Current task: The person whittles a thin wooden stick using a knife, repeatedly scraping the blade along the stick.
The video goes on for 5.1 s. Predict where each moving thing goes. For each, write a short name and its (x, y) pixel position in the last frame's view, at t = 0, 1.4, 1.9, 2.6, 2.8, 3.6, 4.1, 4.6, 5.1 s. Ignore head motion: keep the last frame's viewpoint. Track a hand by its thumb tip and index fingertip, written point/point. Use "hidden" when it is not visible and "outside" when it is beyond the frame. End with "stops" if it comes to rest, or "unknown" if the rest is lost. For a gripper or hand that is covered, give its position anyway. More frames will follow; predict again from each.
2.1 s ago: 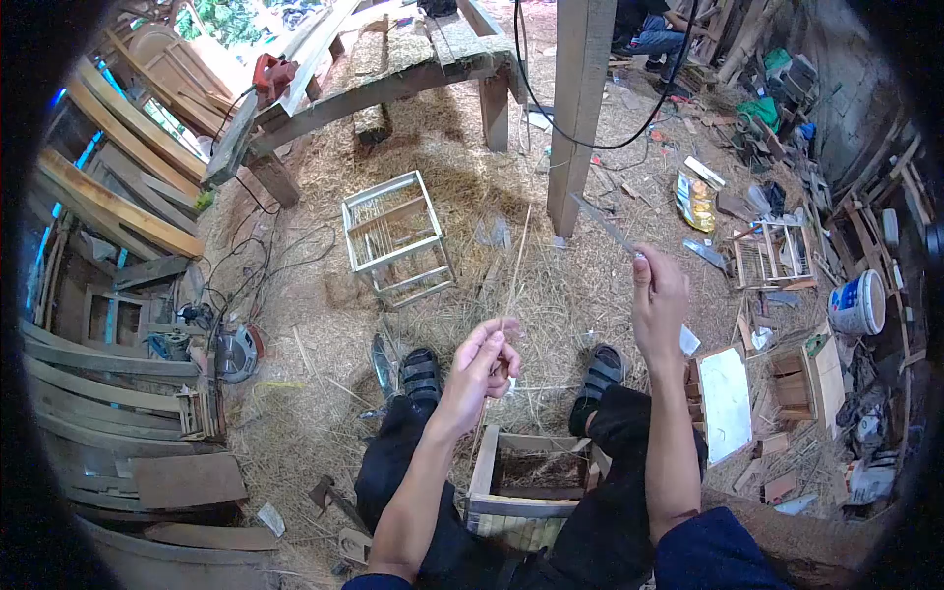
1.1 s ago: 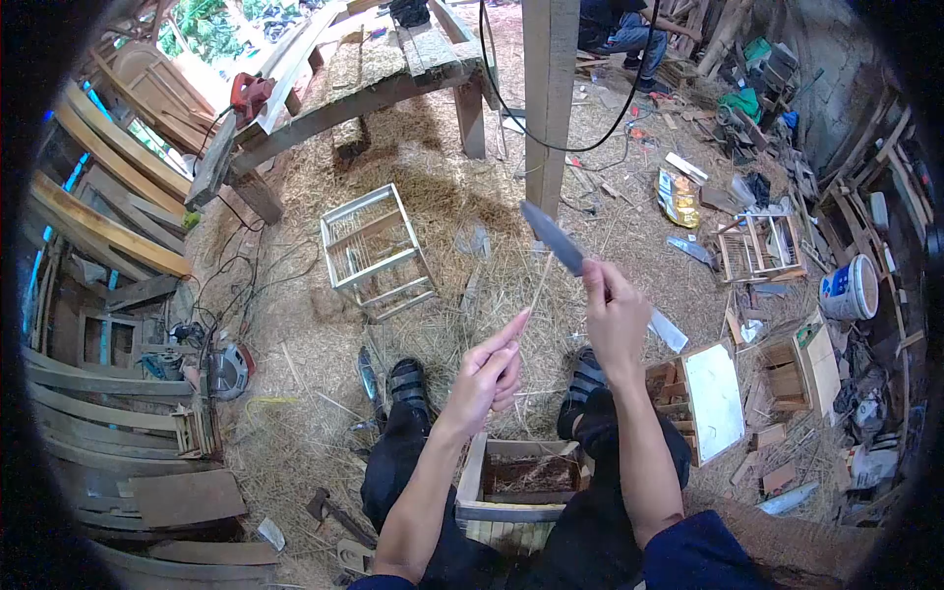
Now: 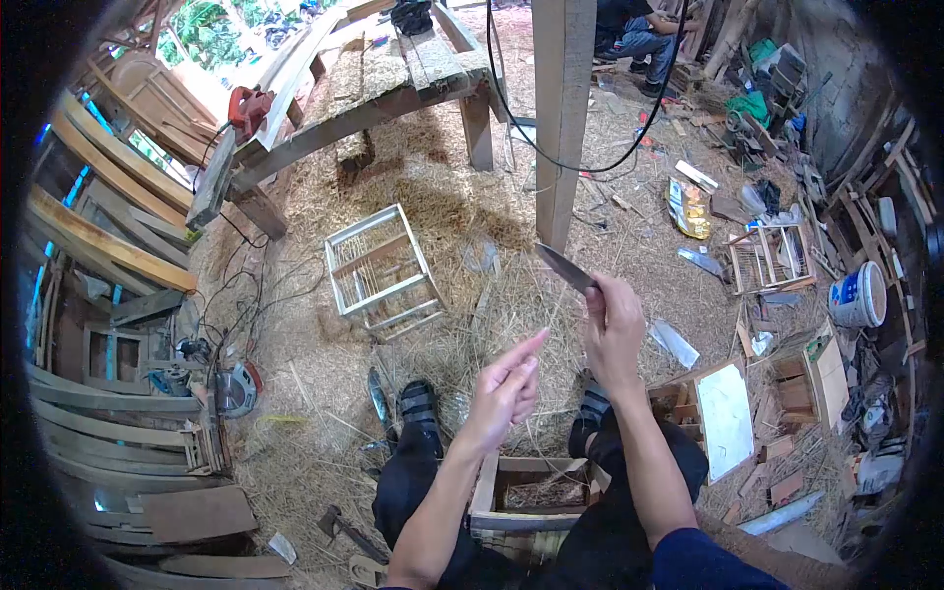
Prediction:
steel-bladed knife: (575, 276) (540, 283) (512, 319) (536, 287) (506, 317) (525, 298) (543, 294) (494, 343) (529, 308)
thin wooden stick: (540, 339) (508, 333) (509, 336) (498, 334) (500, 329) (501, 332) (510, 344) (497, 366) (513, 357)
left hand: (531, 360)/(542, 331) (504, 351)/(513, 345) (505, 365)/(511, 362) (489, 355)/(497, 356) (492, 350)/(501, 353) (498, 351)/(501, 346) (505, 366)/(510, 357) (496, 383)/(500, 374) (511, 370)/(525, 381)
right hand: (586, 289)/(591, 278) (551, 293)/(558, 305) (534, 325)/(543, 332) (547, 297)/(552, 308) (527, 322)/(535, 329) (542, 308)/(550, 310) (555, 314)/(559, 308) (512, 353)/(514, 350) (541, 323)/(544, 331)

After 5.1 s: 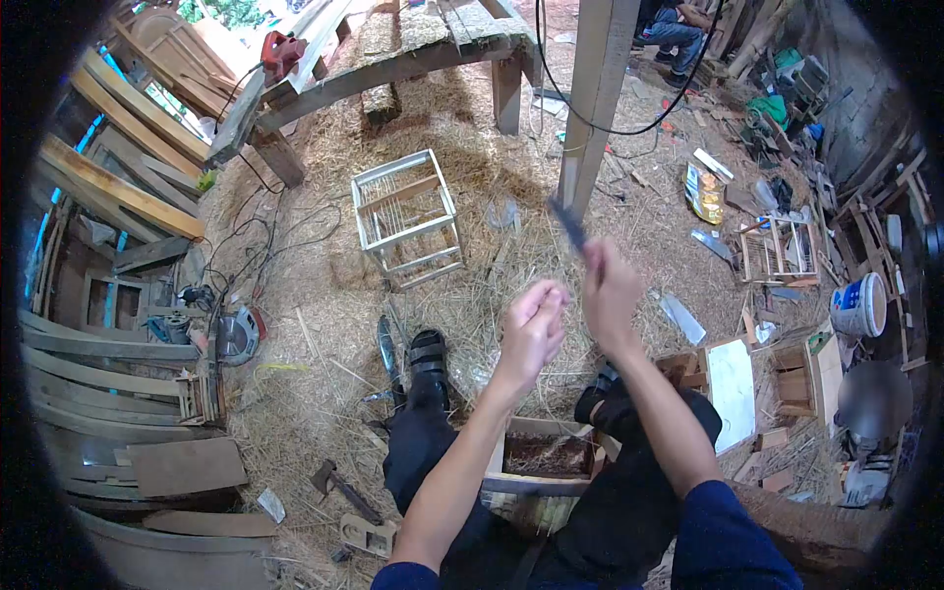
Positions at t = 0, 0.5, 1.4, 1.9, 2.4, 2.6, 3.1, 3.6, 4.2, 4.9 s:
steel-bladed knife: (574, 232) (579, 229) (540, 267) (584, 222) (564, 245) (582, 230) (588, 221) (546, 258) (546, 261) (558, 249)
thin wooden stick: (558, 274) (558, 275) (553, 281) (568, 263) (578, 263) (582, 262) (573, 262) (563, 267) (556, 273) (567, 263)
left hand: (555, 288)/(568, 301) (552, 288)/(558, 293) (550, 297)/(561, 303) (562, 275)/(570, 281) (575, 276)/(577, 281) (581, 273)/(582, 281) (570, 274)/(572, 280) (560, 281)/(565, 290) (560, 276)/(561, 291) (565, 277)/(566, 279)
right hand: (585, 245)/(585, 256) (586, 243)/(588, 250) (558, 275)/(558, 278) (593, 228)/(597, 246) (589, 246)/(588, 249) (597, 237)/(597, 242) (599, 230)/(603, 244) (574, 260)/(574, 263) (566, 267)/(572, 275) (579, 250)/(585, 264)

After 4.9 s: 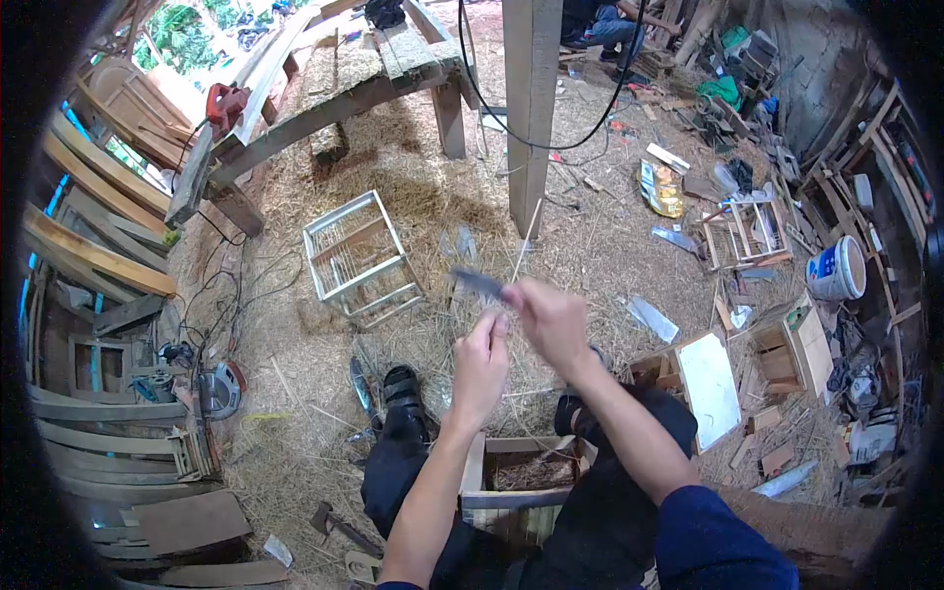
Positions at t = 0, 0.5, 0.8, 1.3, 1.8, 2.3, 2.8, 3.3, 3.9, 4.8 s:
steel-bladed knife: (491, 289) (494, 290) (503, 273) (517, 258) (476, 303) (521, 252) (474, 303) (525, 251) (483, 299) (517, 254)
thin wooden stick: (504, 301) (499, 302) (505, 310) (496, 310) (491, 309) (489, 309) (481, 307) (489, 314) (489, 323) (482, 331)
left hand: (502, 316)/(507, 316) (498, 316)/(501, 321) (502, 321)/(503, 323) (495, 325)/(495, 323) (492, 321)/(491, 322) (485, 321)/(486, 324) (482, 320)/(484, 324) (486, 325)/(486, 321) (494, 334)/(492, 331) (481, 339)/(479, 332)
right hand: (512, 288)/(522, 299) (516, 294)/(512, 295) (521, 278)/(527, 289) (533, 271)/(534, 272) (497, 309)/(506, 312) (527, 273)/(528, 276) (497, 309)/(500, 310) (540, 262)/(541, 268) (510, 301)/(512, 304) (524, 273)/(532, 277)

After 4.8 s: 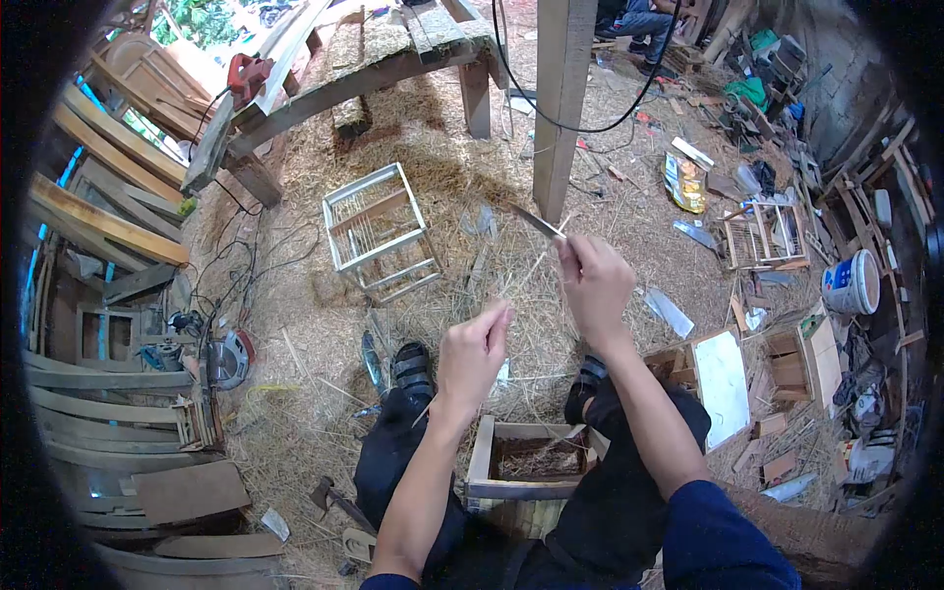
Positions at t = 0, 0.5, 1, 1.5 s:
steel-bladed knife: (547, 230) (526, 265) (513, 291) (518, 275)
thin wooden stick: (506, 307) (495, 310) (472, 328) (446, 246)
left hand: (505, 314)/(502, 307) (496, 320)/(496, 312) (485, 329)/(477, 320) (492, 298)/(480, 283)
right hand: (553, 250)/(561, 254) (531, 274)/(542, 278) (518, 308)/(525, 289) (509, 290)/(511, 303)

